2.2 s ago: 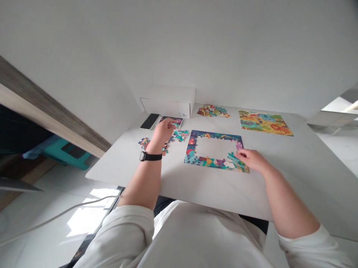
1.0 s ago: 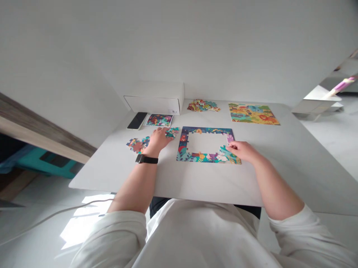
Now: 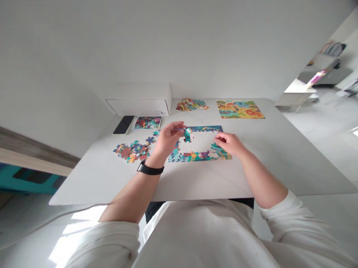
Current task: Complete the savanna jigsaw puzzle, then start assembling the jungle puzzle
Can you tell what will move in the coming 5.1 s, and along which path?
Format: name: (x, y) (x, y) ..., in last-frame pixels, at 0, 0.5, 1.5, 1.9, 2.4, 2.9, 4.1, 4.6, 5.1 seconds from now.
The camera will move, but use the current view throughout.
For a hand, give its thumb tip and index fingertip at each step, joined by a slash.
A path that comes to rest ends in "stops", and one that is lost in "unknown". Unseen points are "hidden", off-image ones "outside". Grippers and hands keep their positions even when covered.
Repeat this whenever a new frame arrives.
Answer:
teal and white puzzle piece: (187, 136) (201, 138) (203, 141) (203, 143) (200, 147) stops
left hand: (187, 132)/(184, 124) (200, 134)/(198, 129) (202, 138)/(198, 140) (199, 141)/(200, 143) (196, 143)/(197, 145) (196, 144)/(196, 145) (198, 150)/(199, 147) (195, 148)/(199, 147) (190, 135)/(195, 135)
right hand: (213, 140)/(215, 143) (208, 135)/(207, 138) (204, 142)/(206, 141) (204, 143)/(204, 142) (206, 146)/(203, 144) (206, 147)/(203, 145) (210, 148)/(203, 153) stops

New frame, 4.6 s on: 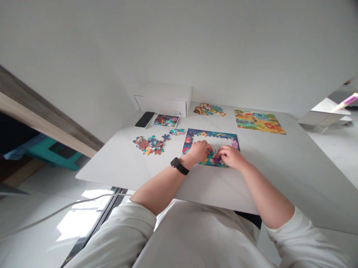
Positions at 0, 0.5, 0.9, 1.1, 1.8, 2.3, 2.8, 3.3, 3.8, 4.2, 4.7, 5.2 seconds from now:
orange and brown puzzle piece: (148, 150) (148, 150) (148, 150) (148, 150) (148, 150) (148, 150) (148, 150) (148, 150) (147, 152) (179, 129) (204, 135) (208, 140)
left hand: (207, 152)/(211, 152) (205, 139)/(210, 140) (199, 127)/(198, 138) (187, 123)/(191, 124) (152, 140)/(153, 136) (158, 149)/(159, 145) (151, 143)/(151, 140) (151, 154)/(151, 152) (149, 153)/(149, 150) (180, 124)/(176, 125) (204, 133)/(198, 136) (208, 139)/(205, 138)
right hand: (222, 155)/(214, 158) (222, 156)/(214, 158) (222, 153)/(214, 155) (221, 152)/(213, 146) (219, 153)/(214, 149) (218, 151)/(212, 148) (217, 151)/(213, 149) (216, 152)/(212, 152) (216, 152)/(212, 152) (215, 152)/(211, 151) (207, 137)/(207, 139) (211, 139)/(212, 141)

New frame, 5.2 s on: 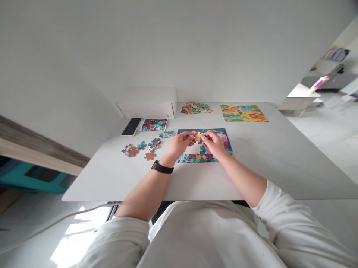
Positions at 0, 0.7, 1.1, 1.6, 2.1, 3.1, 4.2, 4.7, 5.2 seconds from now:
orange and brown puzzle piece: (197, 138) (194, 140) (195, 148) stops
left hand: (198, 137)/(195, 136) (193, 139)/(192, 138) (191, 151)/(194, 145) (191, 151)/(195, 148) (190, 152)/(195, 149) (194, 151)/(196, 151) (170, 123)/(166, 136) (169, 129)/(171, 127) (145, 146)/(143, 140)
right hand: (201, 136)/(202, 138) (199, 145)/(195, 139) (198, 152)/(197, 147) (199, 154)/(197, 150) (200, 153)/(197, 150) (206, 151)/(199, 153) (212, 140)/(209, 135) (218, 141)/(215, 136) (215, 142)/(210, 139)

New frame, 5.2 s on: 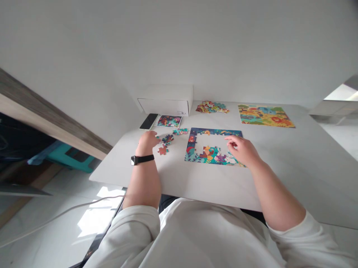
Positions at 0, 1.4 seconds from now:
dark blue puzzle piece: (169, 138) (211, 148)
left hand: (159, 141)/(158, 134) (211, 146)/(209, 143)
right hand: (229, 144)/(224, 140) (215, 150)/(213, 150)

